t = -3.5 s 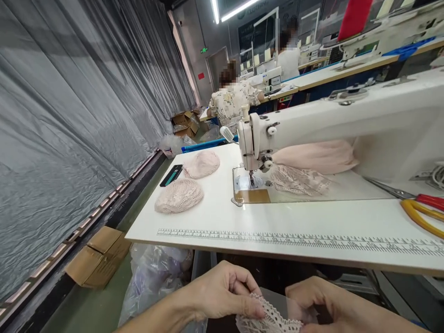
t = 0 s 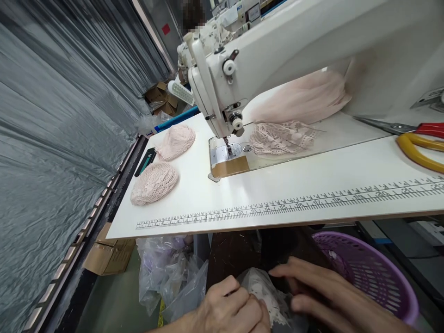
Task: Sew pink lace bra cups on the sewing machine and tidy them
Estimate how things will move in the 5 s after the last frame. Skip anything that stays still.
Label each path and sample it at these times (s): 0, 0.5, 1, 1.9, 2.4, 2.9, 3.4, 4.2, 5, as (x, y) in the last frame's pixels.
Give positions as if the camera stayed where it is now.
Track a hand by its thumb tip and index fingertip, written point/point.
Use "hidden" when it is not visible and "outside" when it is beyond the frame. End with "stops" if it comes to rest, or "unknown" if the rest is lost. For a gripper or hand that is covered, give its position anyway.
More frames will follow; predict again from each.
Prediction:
pink lace bra cup with sheer lining: (264, 296) (266, 291) (261, 294) (255, 308) (255, 301) (253, 291) (252, 279) (262, 306) (252, 310)
stack of flat pink lace pieces: (283, 139) (283, 139) (283, 139) (283, 139) (283, 139) (303, 140) (343, 138) stops
left hand: (259, 301)/(257, 320) (264, 301)/(267, 315) (241, 293)/(250, 293) (254, 317)/(255, 310) (264, 301)/(258, 298) unknown
right hand: (283, 305)/(271, 286) (293, 321)/outside (325, 293)/(298, 262) (269, 298)/(272, 316) unknown

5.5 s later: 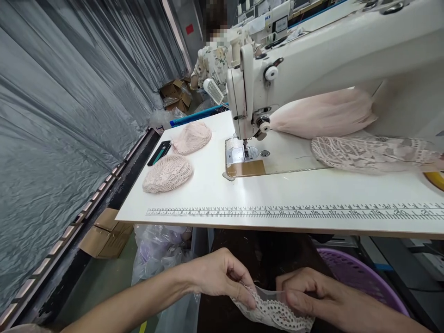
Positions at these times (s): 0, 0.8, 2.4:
pink lace bra cup with sheer lining: (273, 311) (261, 304) (262, 173)
left hand: (266, 315)/(257, 304) (253, 313)/(249, 302) (253, 174)/(253, 180)
right hand: (284, 297)/(314, 319) (277, 316)/(287, 321) (252, 159)/(251, 166)

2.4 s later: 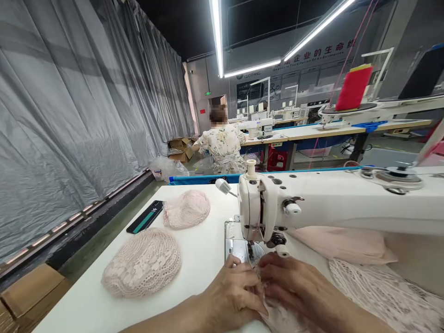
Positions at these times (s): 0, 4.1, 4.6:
pink lace bra cup with sheer lining: (281, 313) (258, 260) (252, 307)
left hand: (267, 308)/(266, 318) (242, 261)/(242, 271) outside/(248, 276)

